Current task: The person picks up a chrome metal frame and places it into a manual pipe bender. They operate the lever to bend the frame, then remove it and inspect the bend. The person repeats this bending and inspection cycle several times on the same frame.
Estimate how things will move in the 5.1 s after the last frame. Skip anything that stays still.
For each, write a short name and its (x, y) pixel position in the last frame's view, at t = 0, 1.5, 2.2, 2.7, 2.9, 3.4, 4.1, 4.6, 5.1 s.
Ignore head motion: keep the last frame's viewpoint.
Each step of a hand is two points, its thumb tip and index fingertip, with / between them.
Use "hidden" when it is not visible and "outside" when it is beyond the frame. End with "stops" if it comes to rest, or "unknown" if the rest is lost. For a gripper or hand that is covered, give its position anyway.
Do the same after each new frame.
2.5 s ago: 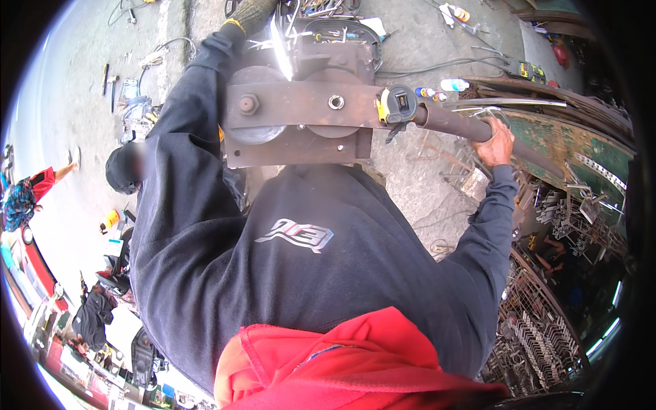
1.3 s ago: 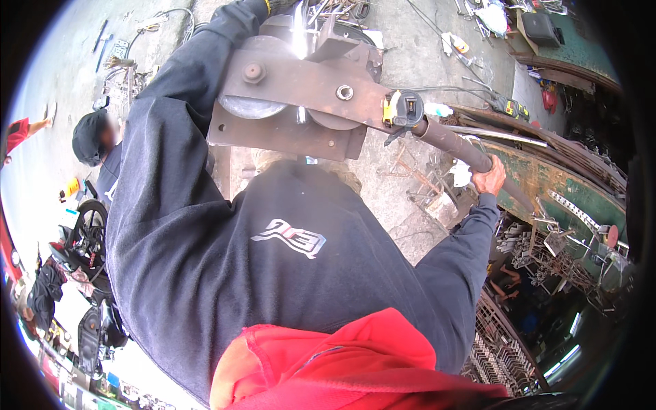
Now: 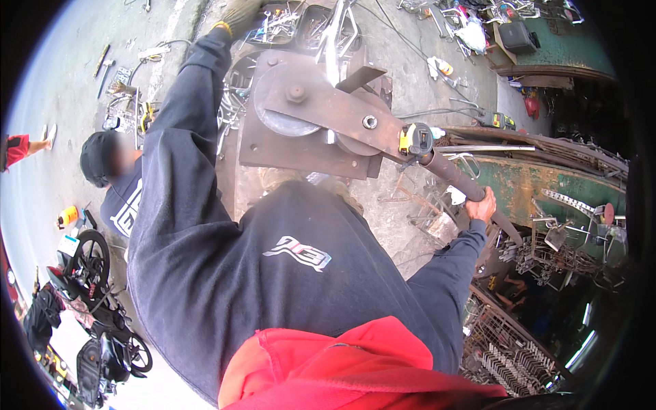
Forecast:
chrome tubular metal frame: (334, 26) (336, 44) (336, 44) (336, 44) (336, 44) (336, 44) (336, 44) hidden hidden
long rusty pipe bender lever: (439, 166) (439, 159) (444, 159) (444, 148) (448, 141) (453, 132) (450, 139) (450, 140) (439, 139)
left hand: (268, 2)/(269, 8) (297, 138)/(295, 129) (303, 137)/(303, 128) (311, 132)/(310, 122) (316, 127)/(315, 116) (323, 115)/(322, 105) (316, 124)/(316, 114) (315, 126)/(316, 116) (317, 132)/(317, 131)
right hand: (471, 194)/(482, 188) (472, 192)/(482, 186) (472, 192)/(482, 186) (473, 189)/(485, 180) (475, 187)/(487, 178) (478, 184)/(489, 176) (472, 184)/(488, 175) (472, 183)/(487, 175) (467, 184)/(481, 175)

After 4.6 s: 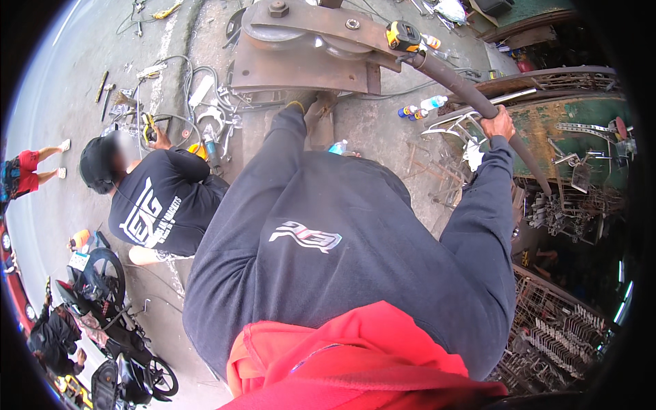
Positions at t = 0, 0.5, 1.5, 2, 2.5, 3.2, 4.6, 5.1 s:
long rusty pipe bender lever: (449, 80) (438, 78) (463, 95) (472, 104) (477, 113) (483, 119) (503, 128) (482, 151)
left hand: (315, 94)/(314, 85) (318, 95)/(317, 95) (487, 101)/(470, 90) (476, 100)/(467, 91) (497, 115)/(480, 112) (531, 167)/(520, 161) (544, 197)/(539, 186) (531, 222)/(528, 215)
right hand: (484, 118)/(496, 107) (479, 118)/(490, 106) (510, 151)/(517, 135) (522, 168)/(529, 154) (519, 170)/(523, 160) (525, 176)/(529, 167) (536, 197)/(542, 185) (526, 231)/(534, 223)

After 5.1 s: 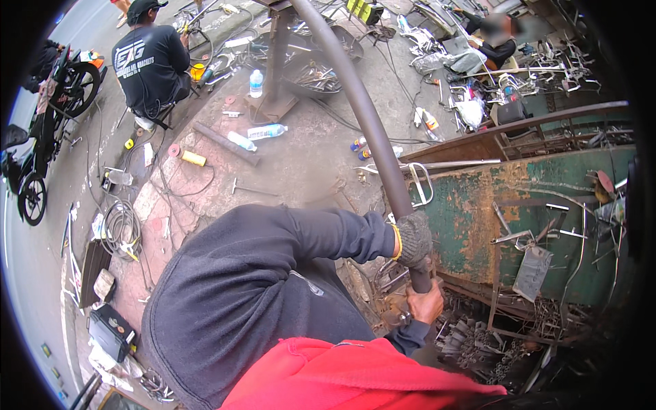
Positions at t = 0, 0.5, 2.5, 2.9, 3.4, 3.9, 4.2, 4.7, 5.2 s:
long rusty pipe bender lever: (364, 111) (386, 132) (317, 60) (340, 57) (343, 58) (345, 53) stops
left hand: (419, 260)/(416, 247) (275, 188)/(273, 181) outside outside unknown
right hand: (410, 285)/(429, 281) (414, 280)/(427, 274) (326, 63)/(345, 58) (355, 59)/(370, 52) (357, 62)/(372, 55) (360, 58)/(372, 51) stops

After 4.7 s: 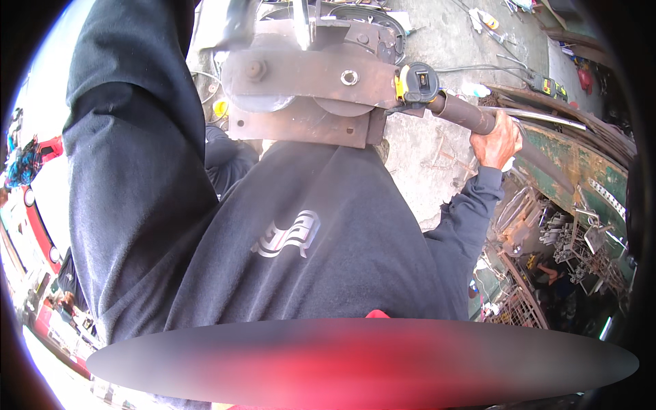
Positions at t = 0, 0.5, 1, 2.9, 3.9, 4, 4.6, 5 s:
chrome tubular metal frame: (275, 1) (270, 15) (268, 26) (286, 15) (320, 2) (320, 3) outside outside
long rusty pipe bender lever: (456, 111) (456, 114) (456, 111) (457, 120) (464, 111) (464, 110) (467, 111) (471, 102)
right hand: (481, 124)/(491, 112) (479, 126)/(491, 112) (479, 126)/(491, 112) (503, 164)/(514, 158) (507, 150)/(518, 140) (506, 150)/(518, 139) (505, 157)/(520, 145) (505, 154)/(521, 145)

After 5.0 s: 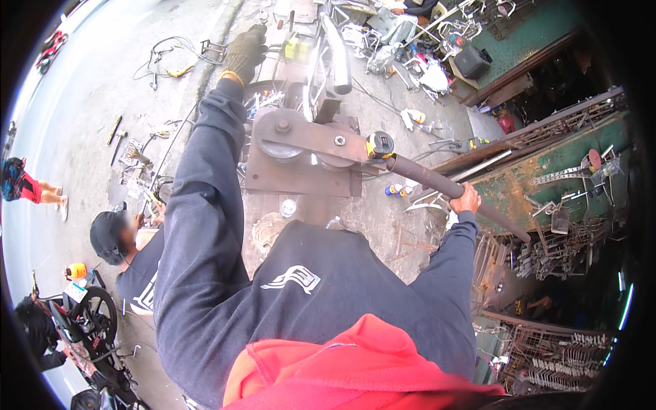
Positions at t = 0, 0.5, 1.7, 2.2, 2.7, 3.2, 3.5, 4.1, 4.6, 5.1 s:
chrome tubular metal frame: (321, 51) (319, 29) (300, 30) (327, 11) (330, 12) (325, 58) (316, 73) (316, 73) hidden hidden
long rusty pipe bender lever: (415, 172) (424, 167) (423, 155) (427, 166) (428, 169) (429, 165) (424, 166) (414, 173) (432, 169) (452, 187)
left hand: (266, 45)/(263, 32) (278, 38)/(278, 31) (165, 38)/(177, 32) outside outside (196, 29)/(213, 29) (208, 74)/(234, 75) (459, 189)/(439, 184) (457, 179)/(439, 174) (478, 195)/(461, 189)
right hand: (453, 198)/(463, 185) (459, 198)/(466, 182) (459, 194)/(467, 179) (456, 199)/(466, 184) (458, 200)/(466, 185) (458, 196)/(469, 184) (458, 198)/(467, 186) (448, 205)/(457, 185) (505, 227)/(511, 214) (499, 227)/(504, 218)

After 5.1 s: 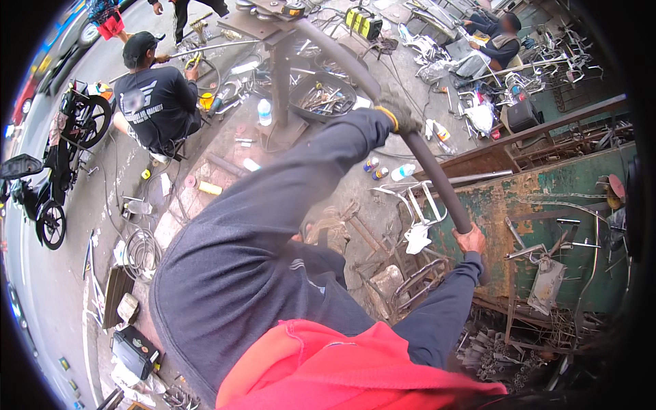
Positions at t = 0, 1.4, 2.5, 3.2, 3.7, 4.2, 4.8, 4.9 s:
long rusty pipe bender lever: (395, 118) (420, 153) (410, 184) (348, 131) (324, 99) (324, 115) (331, 111) (331, 110)
left hand: (417, 129)/(401, 119) (463, 240)/(460, 228) (444, 277)/(441, 261) (296, 127)/(294, 112) outside outside outside outside
right hand: (454, 232)/(466, 229) (454, 250)/(471, 240) (432, 288)/(453, 279) (403, 281)/(422, 273) (362, 187)/(382, 182) (388, 182)/(402, 173) (417, 154)/(422, 146) (423, 150)/(426, 145)

